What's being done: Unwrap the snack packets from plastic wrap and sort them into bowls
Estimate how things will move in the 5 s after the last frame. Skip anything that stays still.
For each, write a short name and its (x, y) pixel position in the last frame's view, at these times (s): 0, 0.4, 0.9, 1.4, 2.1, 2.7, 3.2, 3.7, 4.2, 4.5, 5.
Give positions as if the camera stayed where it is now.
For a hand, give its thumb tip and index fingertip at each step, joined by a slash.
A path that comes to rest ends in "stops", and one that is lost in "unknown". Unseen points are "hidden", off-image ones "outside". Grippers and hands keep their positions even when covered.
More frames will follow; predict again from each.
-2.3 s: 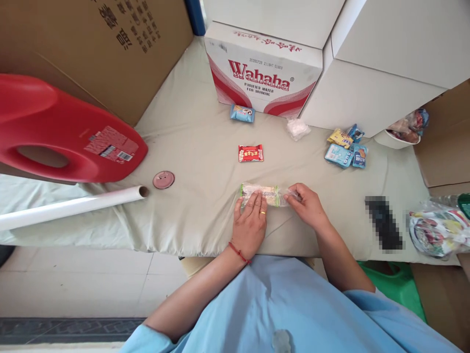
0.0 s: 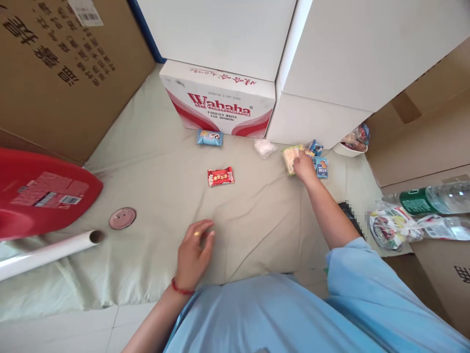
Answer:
yellow-green cracker packet in plastic wrap: (293, 158) (285, 151) stops
clear plastic wrap sheet: (264, 147) (264, 147) (261, 146) (259, 182) (238, 193) (243, 193) (236, 198) (235, 201) (229, 199) (220, 192) (224, 192)
left hand: (218, 227)/(220, 220) (191, 264)/(192, 248) (191, 261)/(193, 246) (217, 219)/(218, 214) (229, 196)/(228, 205) (242, 209)/(238, 200) (213, 192)/(215, 200) (212, 191)/(214, 199) (184, 189)/(200, 195) (167, 190)/(185, 196) (183, 185)/(195, 187)
right hand: (295, 158)/(293, 156) (289, 152)/(288, 147) (267, 144)/(268, 142) (258, 186)/(259, 185) (253, 194)/(252, 184) (250, 190)/(254, 194) (253, 188)/(251, 191) (248, 200)/(246, 190) (256, 192)/(255, 195) (265, 190)/(264, 194) (246, 203)/(241, 203)

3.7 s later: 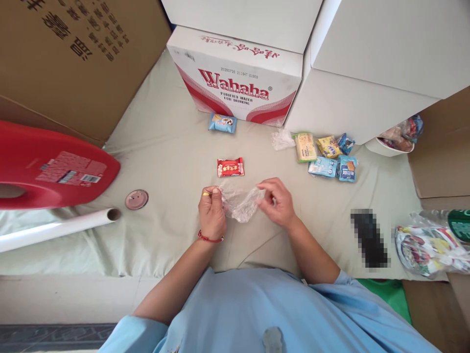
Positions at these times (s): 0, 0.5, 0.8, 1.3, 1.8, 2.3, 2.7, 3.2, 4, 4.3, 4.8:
clear plastic wrap sheet: (241, 200) (235, 197) (226, 188) (230, 188) (242, 193) (245, 197) (244, 203) (247, 209) (250, 206) (256, 208) (250, 205)
left hand: (217, 186)/(220, 193) (188, 182)/(206, 188) (172, 180)/(191, 186) (187, 178)/(201, 179) (237, 196)/(235, 200) (211, 194)/(220, 212) (204, 199)/(223, 202) (199, 218)/(191, 210) (220, 222)/(219, 217) (217, 223)/(233, 207) (216, 213)/(216, 206)
right hand: (254, 200)/(253, 189) (264, 193)/(263, 195) (275, 190)/(274, 195) (253, 201)/(248, 200) (250, 198)/(253, 199) (279, 193)/(282, 198) (278, 192)/(281, 197) (278, 198)/(279, 203) (282, 201)/(281, 205) (284, 198)/(283, 196) (280, 203)/(278, 198)

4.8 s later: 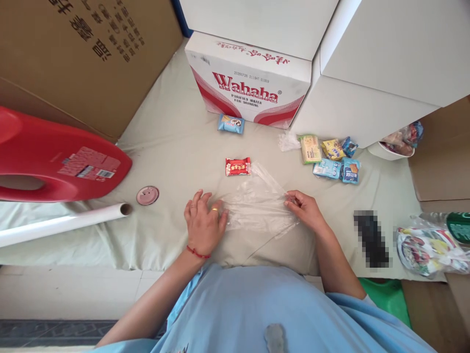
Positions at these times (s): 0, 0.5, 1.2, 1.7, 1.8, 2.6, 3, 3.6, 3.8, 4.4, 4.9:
clear plastic wrap sheet: (256, 204) (256, 202) (258, 198) (258, 200) (259, 198) (259, 201) (260, 202) (250, 205) (253, 203) (245, 208) (248, 216)
left hand: (224, 210)/(224, 203) (227, 205)/(219, 191) (231, 209)/(233, 195) (242, 214)/(227, 192) (243, 216)/(225, 193) (245, 225)/(223, 198) unknown
right hand: (286, 202)/(284, 197) (291, 203)/(288, 198) (269, 168)/(274, 170) (272, 170)/(274, 164) (278, 165)/(278, 166) (273, 149)/(275, 153) (260, 168)/(268, 165) (248, 201)/(244, 199) (233, 243)/(223, 239) (280, 241)/(269, 245) (260, 206)/(253, 193)

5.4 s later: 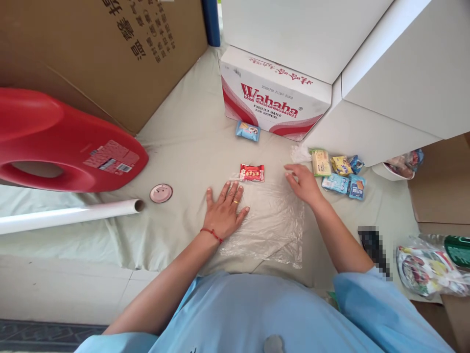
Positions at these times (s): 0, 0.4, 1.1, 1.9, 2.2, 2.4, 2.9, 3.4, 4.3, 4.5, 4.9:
light blue snack packet: (248, 131) (246, 131) (265, 210) (261, 217) stops
red snack packet: (252, 173) (252, 173) (252, 173) (251, 173) (268, 161) (271, 194) (259, 218) (263, 212) (262, 207) (275, 198) (258, 208)
right hand: (285, 174)/(281, 168) (252, 139)/(251, 126) (266, 208)/(265, 194) (257, 169)/(255, 161) (267, 165)/(266, 165) (277, 201)/(270, 200) (261, 226)/(253, 211) (262, 221)/(254, 204) (270, 215)/(264, 203) (283, 201)/(275, 193) (264, 204)/(259, 194)

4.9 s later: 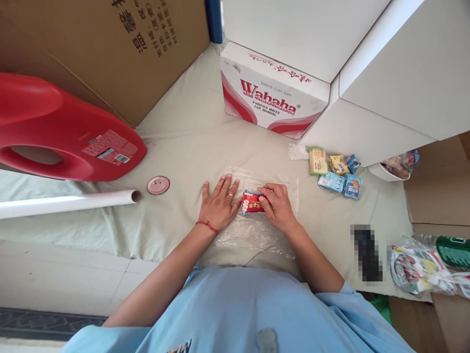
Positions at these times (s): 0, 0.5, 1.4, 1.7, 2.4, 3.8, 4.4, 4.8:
clear plastic wrap sheet: (258, 218) (256, 217) (256, 213) (256, 212) (258, 198) (266, 198) (261, 196) (263, 200)
light blue snack packet: (253, 202) (253, 202) (253, 202) (253, 202) (253, 202) (258, 197) (260, 201) (263, 204)
left hand: (240, 198)/(239, 181) (240, 197)/(239, 180) (208, 225)/(210, 206) (215, 245)/(221, 232) (224, 192)/(222, 194) (251, 214)/(262, 202) (249, 216)/(261, 204) (247, 215)/(261, 203)
right hand: (260, 199)/(254, 189) (258, 206)/(250, 190) (266, 216)/(265, 201) (272, 254)/(269, 240) (283, 201)/(278, 202) (257, 208)/(249, 190) (268, 188)/(261, 187) (262, 201)/(265, 203)

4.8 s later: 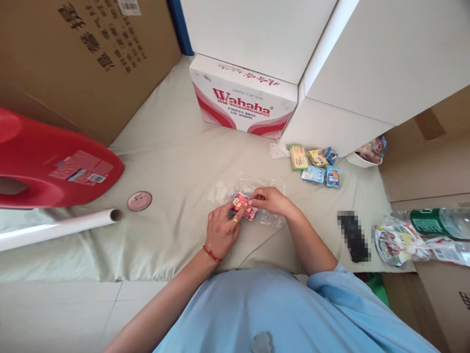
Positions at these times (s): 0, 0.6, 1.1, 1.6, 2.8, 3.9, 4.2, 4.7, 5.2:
red snack packet: (245, 206) (252, 195) (258, 196) (262, 197) (267, 160) stops
left hand: (235, 218)/(247, 204) (241, 217)/(249, 199) (241, 218)/(251, 202) (242, 217)/(250, 201) (246, 216)/(255, 204) (243, 212)/(251, 204) (224, 201)/(230, 198) (240, 195)/(228, 177) (245, 203)/(243, 204)
right hand: (248, 202)/(252, 204) (256, 190)/(259, 192) (264, 190)/(266, 194) (262, 189)/(264, 192) (251, 211)/(243, 200) (252, 207)/(243, 202) (253, 211)/(240, 206) (252, 214)/(238, 210) (252, 218)/(240, 213)

